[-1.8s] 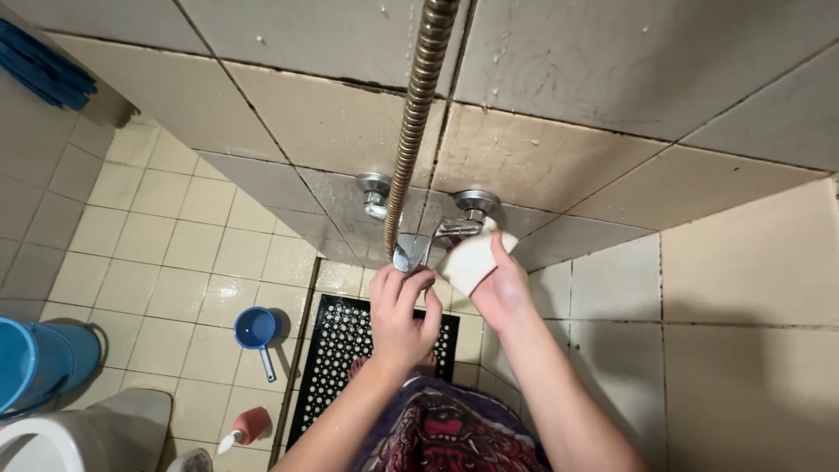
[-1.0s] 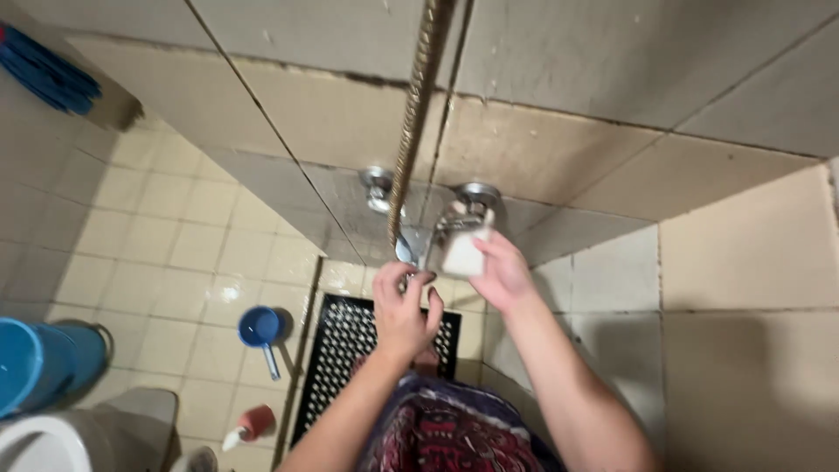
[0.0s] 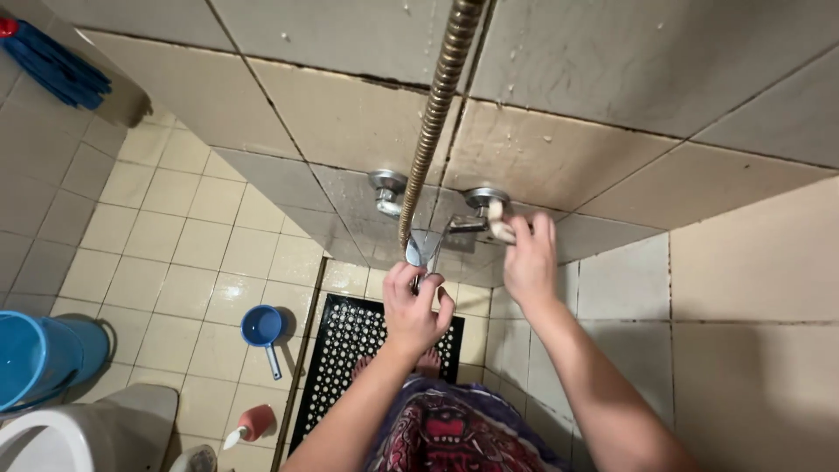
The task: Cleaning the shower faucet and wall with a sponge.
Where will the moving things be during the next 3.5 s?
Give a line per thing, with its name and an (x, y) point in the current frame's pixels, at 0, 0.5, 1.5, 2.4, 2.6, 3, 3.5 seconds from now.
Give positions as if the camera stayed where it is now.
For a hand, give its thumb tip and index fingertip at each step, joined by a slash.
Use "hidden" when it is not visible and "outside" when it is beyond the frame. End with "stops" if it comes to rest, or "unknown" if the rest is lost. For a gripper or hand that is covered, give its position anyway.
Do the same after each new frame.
white sponge: (499, 223) (491, 246) (497, 258) (503, 263) (507, 257) (470, 284) (456, 274)
left hand: (440, 289)/(437, 277) (441, 290)/(439, 276) (442, 295)/(440, 277) (481, 234)/(472, 206) (489, 272)/(478, 236) (396, 299)/(394, 288) (411, 308)/(406, 264)
right hand: (507, 237)/(497, 216) (486, 244)/(489, 233) (500, 252)/(508, 243) (506, 259)/(507, 252) (503, 259)/(504, 249) (481, 280)/(486, 253) (449, 273)/(455, 253)

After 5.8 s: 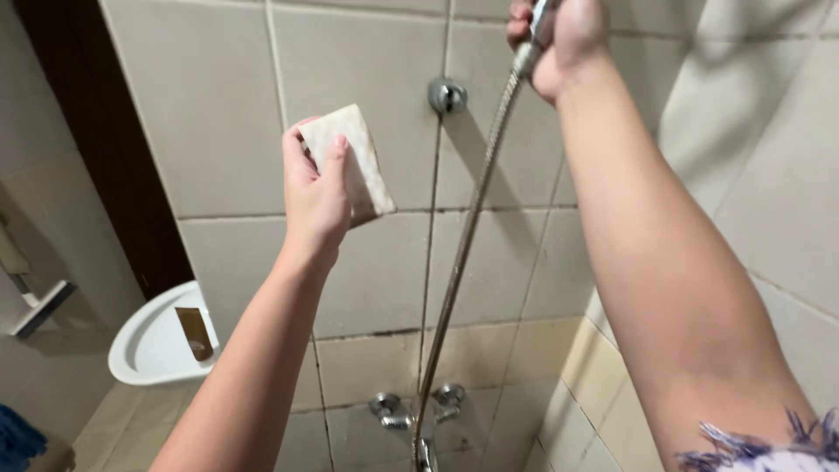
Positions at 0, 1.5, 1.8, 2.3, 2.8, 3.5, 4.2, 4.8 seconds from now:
white sponge: (349, 165) (425, 368) (400, 438) (464, 468) (464, 465) (490, 455) (484, 455) (477, 453)
chrome handheld shower head: hidden (519, 458) outside outside outside outside outside outside
left hand: (338, 141)/(327, 125) (427, 338)/(442, 352) (391, 405)/(404, 416) (457, 448)/(459, 435) (468, 435)/(478, 459) (474, 437)/(488, 427) (501, 441)/(499, 466) (492, 445)/(489, 458)

